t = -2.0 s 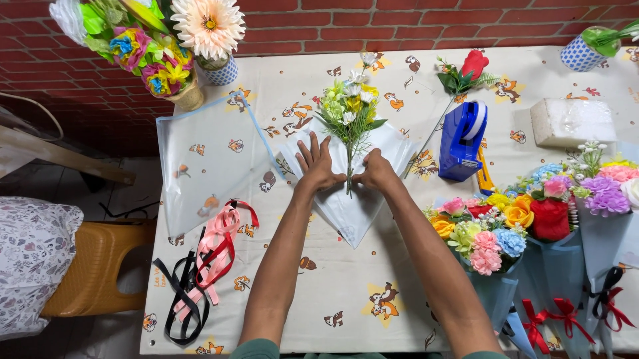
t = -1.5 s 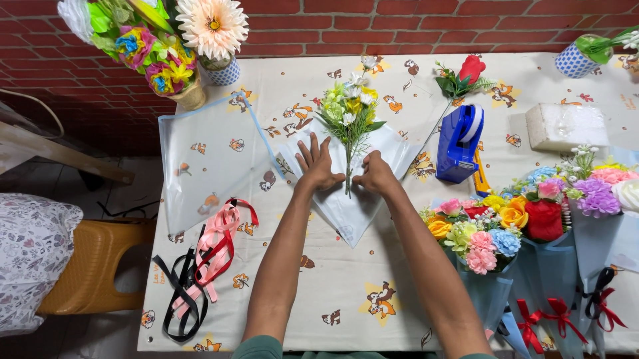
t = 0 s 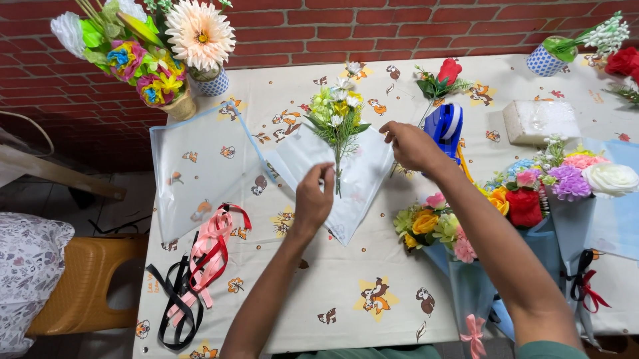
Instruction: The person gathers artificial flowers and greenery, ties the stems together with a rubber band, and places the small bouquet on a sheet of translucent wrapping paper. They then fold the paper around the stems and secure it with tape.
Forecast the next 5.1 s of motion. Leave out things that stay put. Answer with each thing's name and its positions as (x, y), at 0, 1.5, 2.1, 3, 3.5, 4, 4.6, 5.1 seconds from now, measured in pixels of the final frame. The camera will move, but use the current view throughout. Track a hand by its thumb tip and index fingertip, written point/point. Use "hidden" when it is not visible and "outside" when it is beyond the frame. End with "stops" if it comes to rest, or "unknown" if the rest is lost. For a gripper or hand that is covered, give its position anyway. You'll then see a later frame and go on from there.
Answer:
left hand: (329, 167)/(334, 163) (348, 238)/(344, 242) (348, 243)/(339, 241) (339, 237)/(337, 232) (339, 235)/(332, 238) (335, 233)/(330, 241) stops
right hand: (395, 141)/(384, 134) (382, 152)/(380, 150) (396, 154)/(391, 153) (395, 162)/(394, 163) (402, 159)/(394, 155) (395, 155)/(397, 154) stops

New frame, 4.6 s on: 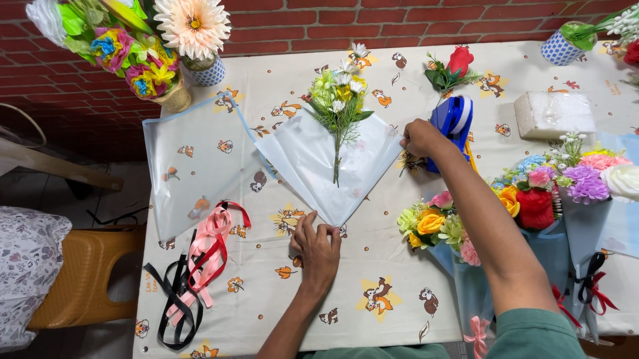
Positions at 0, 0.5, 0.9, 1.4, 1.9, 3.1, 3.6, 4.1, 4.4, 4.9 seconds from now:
left hand: (338, 229)/(333, 235) (338, 229)/(334, 235) (337, 228)/(334, 235) (334, 231)/(339, 207) (336, 242)/(348, 215) (356, 212)/(349, 204) (359, 222)/(354, 219) (355, 218)/(355, 221) (351, 216)/(353, 218) (345, 219)/(347, 216)
right hand: (400, 143)/(407, 141) (401, 143)/(407, 141) (400, 141)/(406, 140) (406, 145)/(403, 143) (401, 144)/(399, 149) (402, 163)/(383, 153) (401, 167)/(384, 162) (397, 174)/(390, 164) (397, 171)/(389, 164) (394, 162)/(387, 160)

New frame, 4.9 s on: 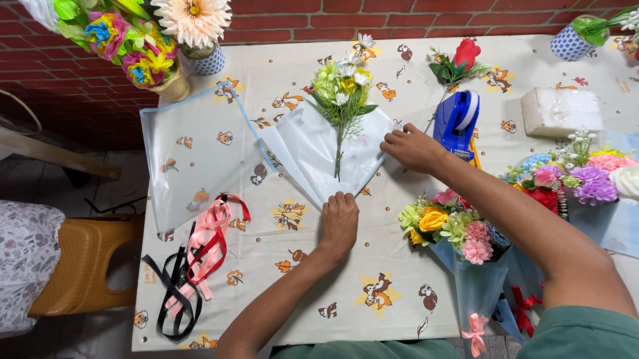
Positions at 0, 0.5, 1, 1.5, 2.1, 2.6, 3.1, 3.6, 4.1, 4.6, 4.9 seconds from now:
left hand: (345, 209)/(347, 206) (342, 217)/(342, 211) (336, 212)/(334, 206) (332, 205)/(330, 205) (328, 206)/(328, 204) (348, 203)/(343, 192) (356, 201)/(354, 198) (352, 199)/(349, 202) (343, 209)/(339, 211) (338, 210)/(332, 212) (335, 209)/(331, 211)
right hand: (396, 152)/(388, 150) (395, 140)/(390, 136) (402, 137)/(391, 135) (396, 132)/(389, 132) (394, 130)/(386, 113) (396, 131)/(392, 133) (397, 146)/(388, 138) (398, 146)/(397, 145) (402, 134)/(396, 134) (404, 137)/(400, 132) (400, 135)/(402, 127)

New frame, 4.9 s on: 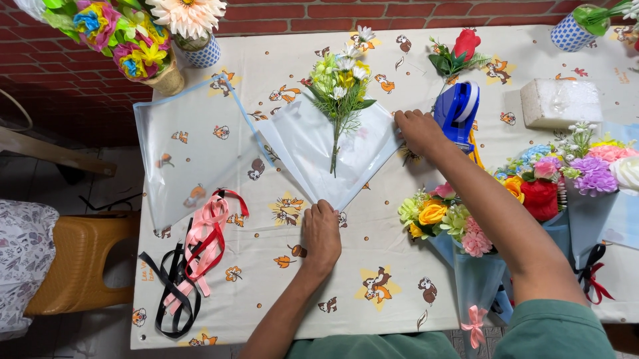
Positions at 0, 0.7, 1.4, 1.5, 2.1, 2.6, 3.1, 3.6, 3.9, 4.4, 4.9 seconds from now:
translucent pale blue wrapping paper: (329, 153) (331, 155) (329, 157) (329, 157) (332, 153) (332, 153) (327, 161) (329, 165) (330, 165) (328, 170) (324, 165)
left hand: (335, 211)/(331, 213) (341, 226)/(355, 196) (316, 227)/(353, 200) (318, 225)/(353, 200) (324, 221)/(353, 199) (320, 224)/(352, 200) (351, 228)/(348, 206) (350, 225)/(350, 224) (350, 223)/(350, 228) (349, 221)/(353, 228) (345, 215)/(346, 222)
right hand: (400, 134)/(401, 126) (401, 137)/(402, 125) (396, 130)/(403, 116) (406, 117)/(409, 111) (356, 181)/(367, 163) (374, 154)/(390, 142) (401, 164)/(395, 144) (412, 163)/(401, 160) (412, 166)/(401, 164) (407, 167)/(403, 166) (400, 160)/(395, 157)

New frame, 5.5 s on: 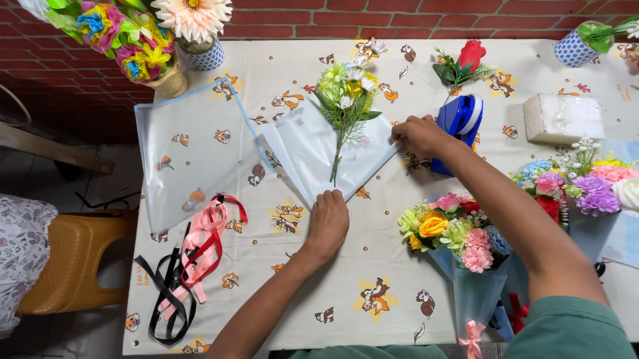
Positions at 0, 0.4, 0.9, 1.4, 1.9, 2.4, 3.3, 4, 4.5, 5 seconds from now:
left hand: (341, 211)/(337, 202) (336, 207)/(330, 205) (328, 213)/(321, 215) (323, 216)/(319, 218) (326, 219)/(320, 217) (329, 222)/(317, 210) (325, 232)/(358, 195) (332, 235)/(360, 191) (338, 237)/(363, 190) (353, 244)/(369, 193)
right hand: (400, 142)/(398, 144) (398, 139)/(393, 141) (391, 138)/(392, 140) (392, 138)/(393, 137) (392, 138)/(396, 132) (393, 138)/(398, 129) (409, 118)/(416, 123) (369, 181)/(374, 161) (363, 174)/(378, 149) (364, 179)/(377, 148)

